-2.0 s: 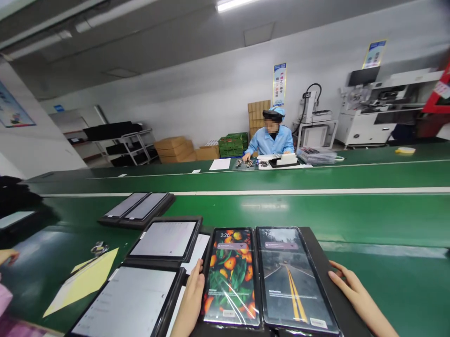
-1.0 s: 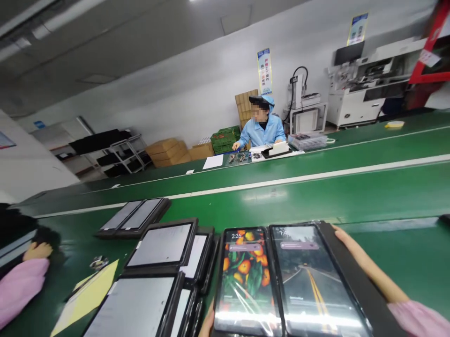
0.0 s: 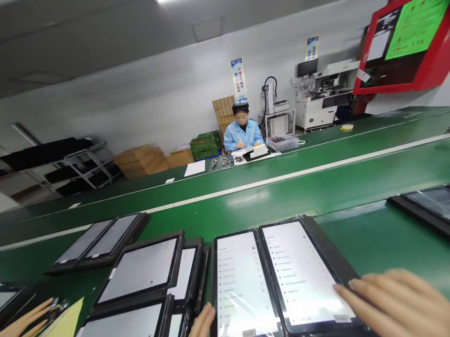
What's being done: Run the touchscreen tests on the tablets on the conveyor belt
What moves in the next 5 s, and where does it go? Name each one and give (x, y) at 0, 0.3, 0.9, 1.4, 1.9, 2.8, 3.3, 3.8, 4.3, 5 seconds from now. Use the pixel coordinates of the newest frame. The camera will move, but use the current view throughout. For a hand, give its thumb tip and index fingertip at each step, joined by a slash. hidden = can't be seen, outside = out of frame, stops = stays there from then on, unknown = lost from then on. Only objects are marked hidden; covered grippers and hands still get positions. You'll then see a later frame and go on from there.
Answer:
right hand: (365, 318)/(340, 301) (291, 314)/(276, 287) (329, 297)/(313, 277) unknown

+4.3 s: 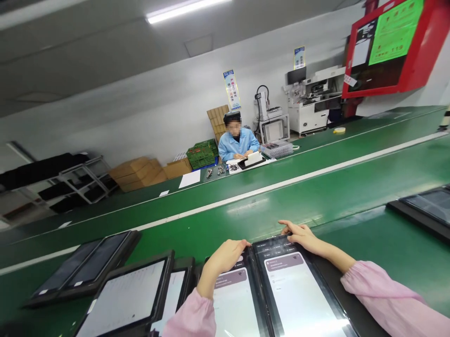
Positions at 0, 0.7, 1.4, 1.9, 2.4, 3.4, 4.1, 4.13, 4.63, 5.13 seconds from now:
left hand: (244, 238)/(251, 248) (245, 234)/(246, 253) (228, 238)/(230, 230) (222, 257)/(227, 240) (237, 271)/(245, 250) (242, 293)/(250, 265) (205, 287)/(220, 253) (202, 285)/(218, 253) (243, 304)/(235, 244) (206, 285)/(218, 246)
right hand: (289, 240)/(275, 225) (291, 226)/(285, 227) (292, 210)/(287, 223) (308, 253)/(294, 250) (311, 259)/(307, 251) (315, 261)/(310, 250) (312, 308)/(297, 294) (308, 319)/(292, 300) outside/(273, 323) (312, 248)/(305, 242)

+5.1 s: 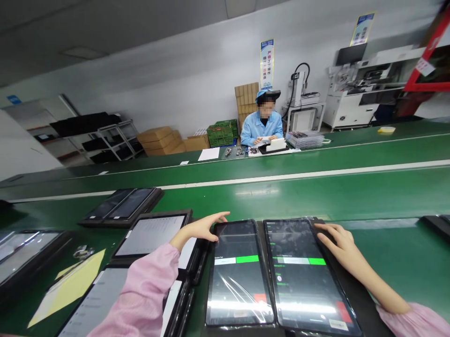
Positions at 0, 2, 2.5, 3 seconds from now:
black foam tray with two tablets: (268, 274) (268, 274) (400, 237) outside

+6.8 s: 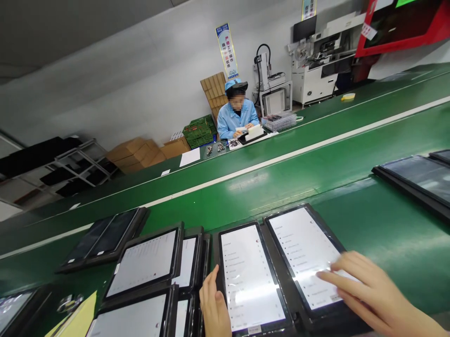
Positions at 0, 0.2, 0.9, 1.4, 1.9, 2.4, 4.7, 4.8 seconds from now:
left hand: (214, 290)/(216, 268) (211, 295)/(217, 271) (208, 300)/(209, 268) (209, 310)/(227, 282) (207, 303)/(221, 280) (219, 297)/(226, 273) (234, 239)/(240, 236) (229, 238)/(240, 236)
right hand: (323, 290)/(305, 276) (307, 288)/(294, 272) (312, 278)/(299, 261) (318, 282)/(304, 266) (337, 266)/(326, 248) (310, 267)/(300, 251) (304, 211)/(293, 202) (308, 209)/(297, 204)

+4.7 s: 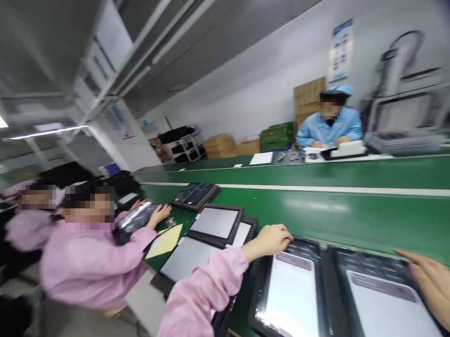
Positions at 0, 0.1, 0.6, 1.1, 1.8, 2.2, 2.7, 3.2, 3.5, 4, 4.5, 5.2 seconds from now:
left hand: (286, 240)/(293, 242) (282, 236)/(293, 241) (301, 228)/(311, 229) (327, 242)/(321, 247) (334, 230)/(312, 237) (326, 255)/(339, 241) (318, 237)/(318, 230) (299, 248)/(307, 229) (309, 241)/(312, 237) (304, 237)/(308, 234) (306, 281)/(319, 236) (303, 263)/(321, 259)
right hand: (405, 265)/(387, 245) (416, 267)/(395, 251) (414, 263)/(390, 262) (427, 262)/(396, 257) (425, 261)/(402, 256) (403, 254)/(404, 265) (435, 249)/(407, 253) (415, 294)/(391, 289) (415, 275)/(396, 264) (435, 298)/(429, 287) (444, 312)/(433, 294) (445, 315)/(432, 297)

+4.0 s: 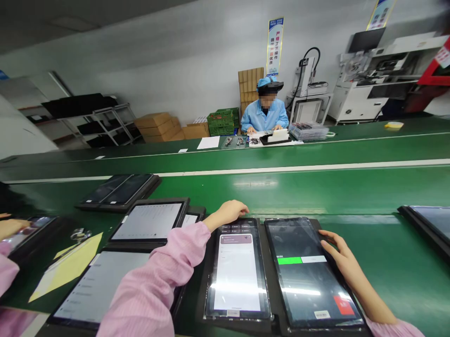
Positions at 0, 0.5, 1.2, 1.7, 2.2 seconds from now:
left hand: (247, 221)/(250, 217) (249, 262)/(258, 218) (246, 246)/(259, 238) (247, 245)/(261, 233) (214, 235)/(234, 215)
right hand: (322, 243)/(318, 235) (325, 250)/(320, 239) (326, 252)/(319, 241) (326, 250)/(316, 234) (295, 264)/(284, 252)

